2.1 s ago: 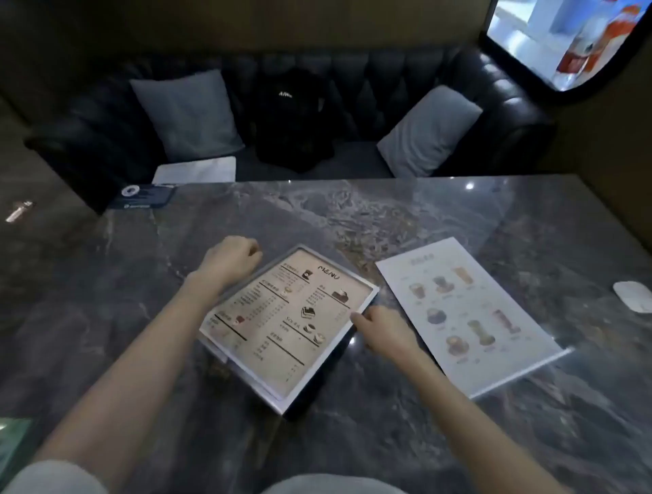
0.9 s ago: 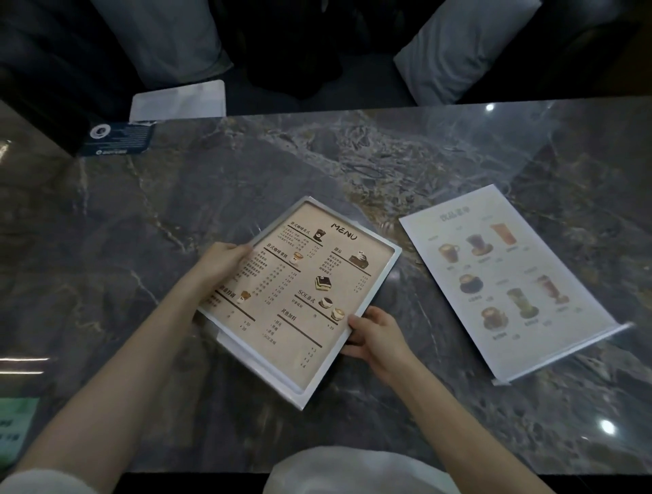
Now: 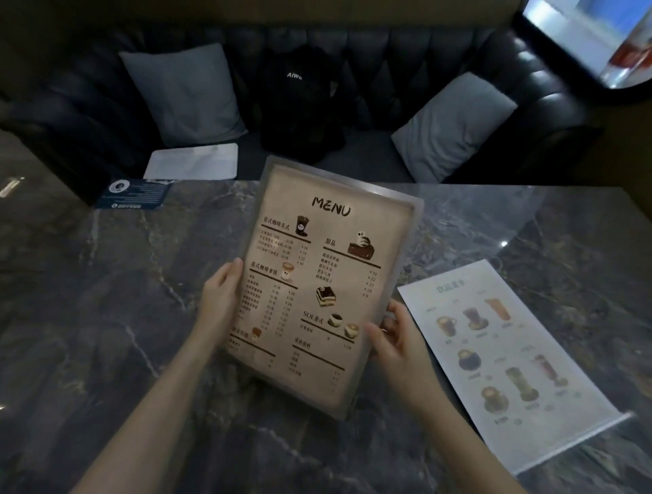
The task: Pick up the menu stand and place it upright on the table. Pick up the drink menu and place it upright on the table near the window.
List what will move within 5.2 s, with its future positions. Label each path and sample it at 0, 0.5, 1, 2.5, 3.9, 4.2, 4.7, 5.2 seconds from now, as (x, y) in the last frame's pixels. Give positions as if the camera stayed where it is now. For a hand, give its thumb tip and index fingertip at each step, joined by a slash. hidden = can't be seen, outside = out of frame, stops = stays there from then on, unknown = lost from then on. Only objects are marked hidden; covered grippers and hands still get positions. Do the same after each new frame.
brown menu stand with metal frame: (314, 285) (312, 277) (307, 283) (309, 303) stops
white drink menu in acrylic holder: (501, 359) (501, 359) (501, 359) (460, 350) (526, 266) (606, 281) outside outside
left hand: (240, 259)/(257, 276) (243, 263)/(253, 270) (236, 271)/(256, 272) (453, 433)/(433, 404) (551, 329)/(540, 303) (628, 314)/(627, 290) outside outside
right hand: (368, 325)/(367, 303) (369, 323)/(370, 297) (363, 334)/(367, 309) (582, 384)/(575, 352) outside outside outside outside

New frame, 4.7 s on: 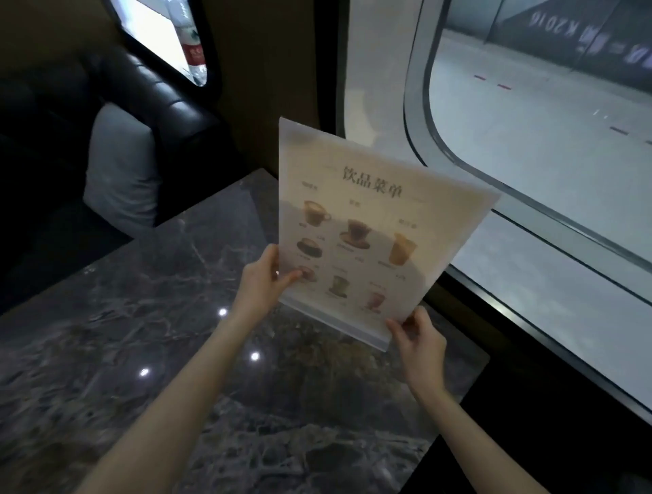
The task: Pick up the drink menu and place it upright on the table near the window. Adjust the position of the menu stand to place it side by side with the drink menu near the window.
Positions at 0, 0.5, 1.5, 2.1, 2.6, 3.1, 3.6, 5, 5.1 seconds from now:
white drink menu in acrylic holder: (354, 247) (389, 250) (392, 248) (392, 242) (410, 238) stops
left hand: (301, 272)/(287, 259) (356, 241)/(349, 228) (364, 241)/(354, 230) (352, 245)/(336, 235) (242, 329)/(232, 327) outside outside outside outside
right hand: (388, 320)/(395, 319) (424, 307)/(428, 311) (426, 306)/(429, 301) (433, 322)/(436, 327) (333, 329)/(335, 326) outside/(68, 487) outside outside outside

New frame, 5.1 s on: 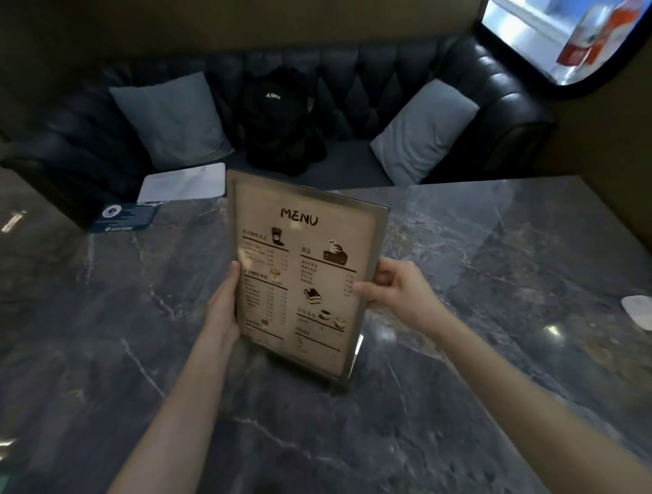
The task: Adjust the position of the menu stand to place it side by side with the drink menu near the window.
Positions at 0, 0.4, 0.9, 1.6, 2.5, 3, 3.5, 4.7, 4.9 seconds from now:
brown menu stand with metal frame: (298, 280) (392, 233) (590, 179) outside outside outside outside outside outside
left hand: (243, 259)/(258, 267) (327, 214)/(339, 225) (501, 164)/(512, 174) (601, 157)/(591, 172) (628, 164)/(642, 177) (631, 168)/(640, 180) (637, 180)/(609, 180) (642, 244)/(647, 250) (639, 243)/(650, 247)
right hand: (354, 287)/(348, 270) (468, 244)/(464, 226) outside outside outside outside outside outside outside

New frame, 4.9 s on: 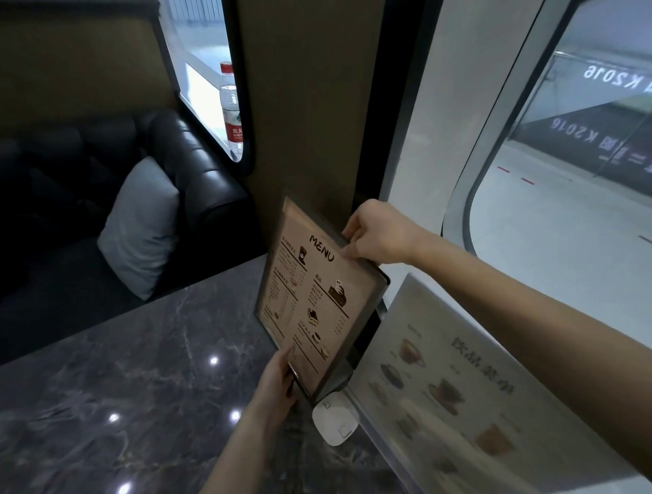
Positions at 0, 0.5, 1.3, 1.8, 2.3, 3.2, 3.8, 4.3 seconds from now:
brown menu stand with metal frame: (311, 301) (322, 294) (329, 288) (331, 288) (332, 290) (337, 316) stops
left hand: (294, 350)/(306, 350) (305, 345)/(320, 344) (315, 349)/(330, 350) (318, 347)/(334, 348) (324, 357)/(333, 360) outside/(388, 439) outside/(374, 442) outside/(375, 443)
right hand: (334, 251)/(335, 240) (350, 241)/(356, 239) (373, 252)/(374, 246) (371, 248)/(376, 241) (379, 242)/(378, 238) (482, 331)/(473, 341) (470, 328)/(460, 339) (472, 322)/(465, 330)

